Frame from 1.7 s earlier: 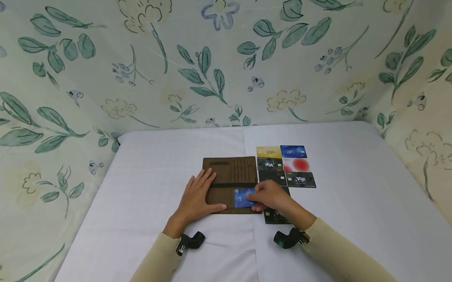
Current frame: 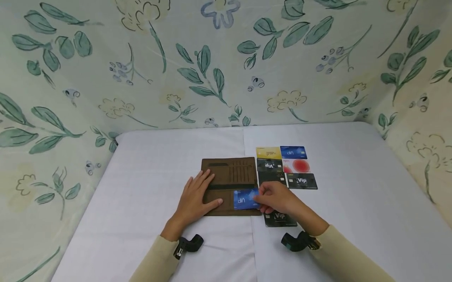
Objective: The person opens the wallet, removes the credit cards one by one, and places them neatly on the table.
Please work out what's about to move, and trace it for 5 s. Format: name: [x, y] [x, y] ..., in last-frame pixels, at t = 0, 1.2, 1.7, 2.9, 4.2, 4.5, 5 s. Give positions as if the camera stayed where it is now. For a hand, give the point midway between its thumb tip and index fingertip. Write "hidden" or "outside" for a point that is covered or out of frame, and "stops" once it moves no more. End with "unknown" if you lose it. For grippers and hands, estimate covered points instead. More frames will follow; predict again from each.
blue VIP card: [246, 199] [250, 199] [261, 195] [308, 185] [312, 196] [309, 198] [310, 200]
right hand: [260, 200] [260, 193] [273, 190] [322, 182] [324, 193] [322, 195] [325, 200]

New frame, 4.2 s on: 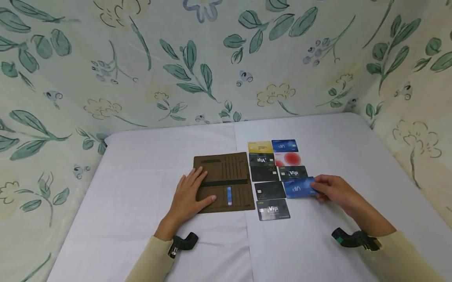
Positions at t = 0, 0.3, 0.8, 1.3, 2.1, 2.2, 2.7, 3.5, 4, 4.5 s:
right hand: [315, 185] [314, 187] [316, 192] [316, 192] [315, 190] [314, 190] [313, 190] [291, 183] [263, 184] [245, 186]

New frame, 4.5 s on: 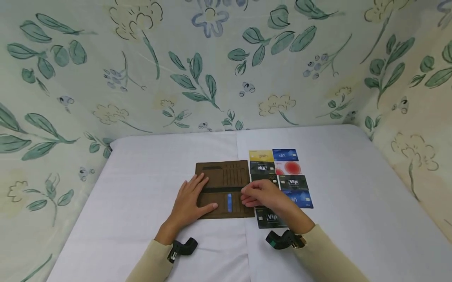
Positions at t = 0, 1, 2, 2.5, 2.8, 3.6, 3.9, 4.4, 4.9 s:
right hand: [245, 192] [238, 194] [235, 193] [234, 194] [235, 193] [232, 193] [237, 190] stops

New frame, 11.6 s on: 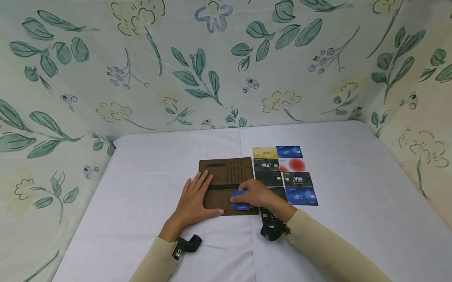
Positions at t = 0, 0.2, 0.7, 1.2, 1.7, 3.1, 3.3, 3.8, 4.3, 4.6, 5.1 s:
blue VIP card: [240, 201] [241, 200] [241, 200] [242, 200] [242, 199] [243, 199] [244, 198] [246, 197] [263, 194] [276, 195] [294, 202]
right hand: [239, 201] [240, 201] [239, 200] [238, 200] [239, 199] [248, 194] [252, 194] [259, 191] [277, 188] [291, 189] [309, 197]

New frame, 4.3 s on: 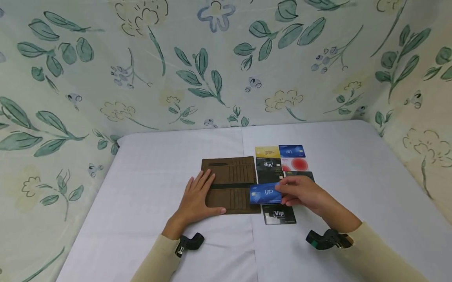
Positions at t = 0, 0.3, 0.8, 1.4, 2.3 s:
blue VIP card: [266, 193] [278, 194] [297, 201] [314, 211] hidden
right hand: [280, 188] [294, 188] [311, 197] [330, 208] unknown

